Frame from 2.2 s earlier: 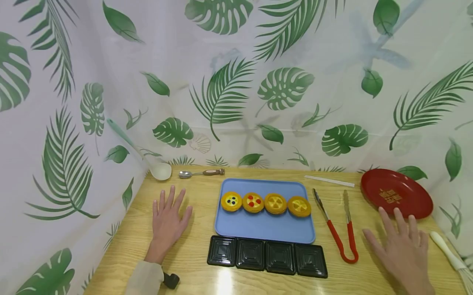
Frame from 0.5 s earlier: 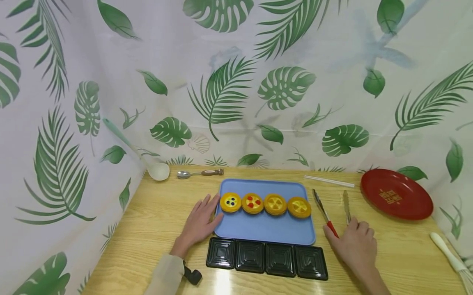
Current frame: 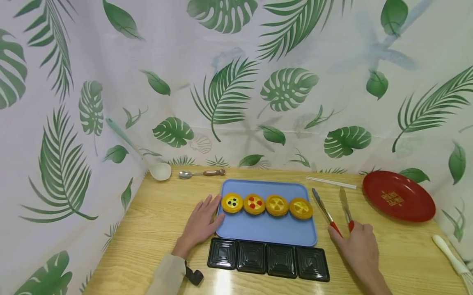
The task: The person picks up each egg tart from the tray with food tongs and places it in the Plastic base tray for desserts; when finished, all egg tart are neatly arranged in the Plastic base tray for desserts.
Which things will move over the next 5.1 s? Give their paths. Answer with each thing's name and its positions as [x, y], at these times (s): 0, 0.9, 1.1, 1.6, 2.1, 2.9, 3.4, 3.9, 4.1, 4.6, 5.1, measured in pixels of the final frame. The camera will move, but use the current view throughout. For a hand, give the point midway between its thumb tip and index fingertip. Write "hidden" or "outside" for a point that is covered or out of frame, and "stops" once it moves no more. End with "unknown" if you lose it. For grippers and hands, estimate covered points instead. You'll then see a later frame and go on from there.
metal tongs with red handle: [336, 220] [331, 208] [327, 218] [322, 225] [322, 224] [326, 222] [322, 214] [279, 241] [266, 252] [254, 258] [251, 256]
egg tart with yellow fruit pieces: [301, 209] [301, 209] [301, 209] [301, 209] [302, 207] [304, 204] [297, 195] [252, 229] [239, 243] [226, 253] [223, 250]
right hand: [339, 223] [335, 217] [331, 225] [328, 230] [329, 229] [332, 228] [329, 223] [295, 245] [283, 252] [267, 255] [265, 254]

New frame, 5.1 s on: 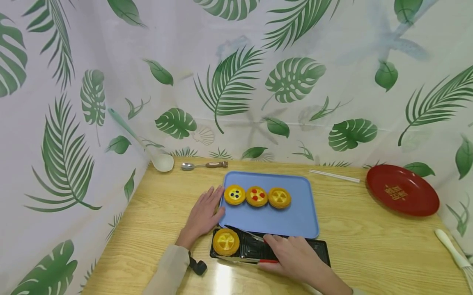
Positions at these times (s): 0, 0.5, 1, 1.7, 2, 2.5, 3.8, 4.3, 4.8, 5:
metal tongs with red handle: [253, 248] [264, 241] [301, 209] [306, 206] [303, 208] [301, 212] [296, 232] [284, 254] [279, 254] [278, 254]
egg tart with yellow fruit pieces: [279, 198] [279, 198] [279, 198] [279, 198] [279, 198] [279, 198] [270, 217] [256, 242] [253, 245] [252, 246]
right hand: [267, 246] [277, 242] [311, 218] [315, 215] [312, 216] [310, 218] [309, 236] [297, 254] [293, 255] [293, 255]

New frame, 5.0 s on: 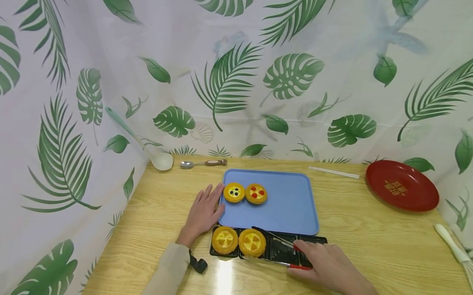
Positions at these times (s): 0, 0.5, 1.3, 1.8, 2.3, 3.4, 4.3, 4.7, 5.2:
metal tongs with red handle: [278, 251] [289, 239] [292, 210] [283, 205] [279, 203] [297, 216] [316, 257] [314, 259] [315, 249]
egg tart with red berries: [256, 193] [256, 193] [256, 193] [256, 193] [257, 194] [272, 203] [286, 242] [285, 246] [285, 246]
right hand: [293, 252] [300, 242] [304, 217] [295, 211] [290, 208] [308, 221] [326, 260] [324, 261] [325, 255]

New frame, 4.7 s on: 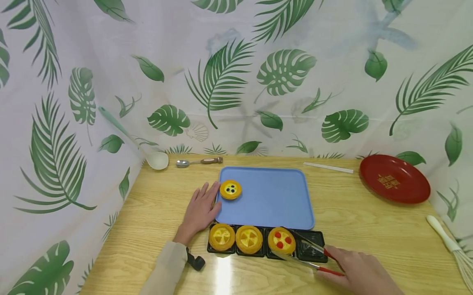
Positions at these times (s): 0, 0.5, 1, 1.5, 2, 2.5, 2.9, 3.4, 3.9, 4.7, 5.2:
metal tongs with red handle: [310, 253] [311, 243] [299, 207] [276, 197] [258, 195] [253, 195] [256, 195] [279, 199] [312, 226] [343, 271] [341, 268]
egg tart with blueberries: [231, 190] [231, 190] [231, 190] [231, 190] [231, 190] [231, 191] [233, 190] [255, 189] [285, 207] [315, 244] [313, 244]
right hand: [320, 255] [320, 249] [308, 215] [288, 204] [271, 199] [268, 197] [269, 198] [292, 204] [319, 231] [346, 275] [346, 276]

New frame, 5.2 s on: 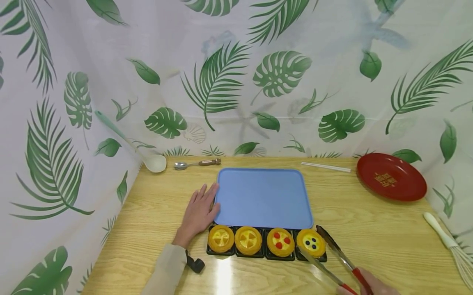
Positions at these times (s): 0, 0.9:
metal tongs with red handle: [339, 268] [337, 210]
right hand: [344, 276] [338, 219]

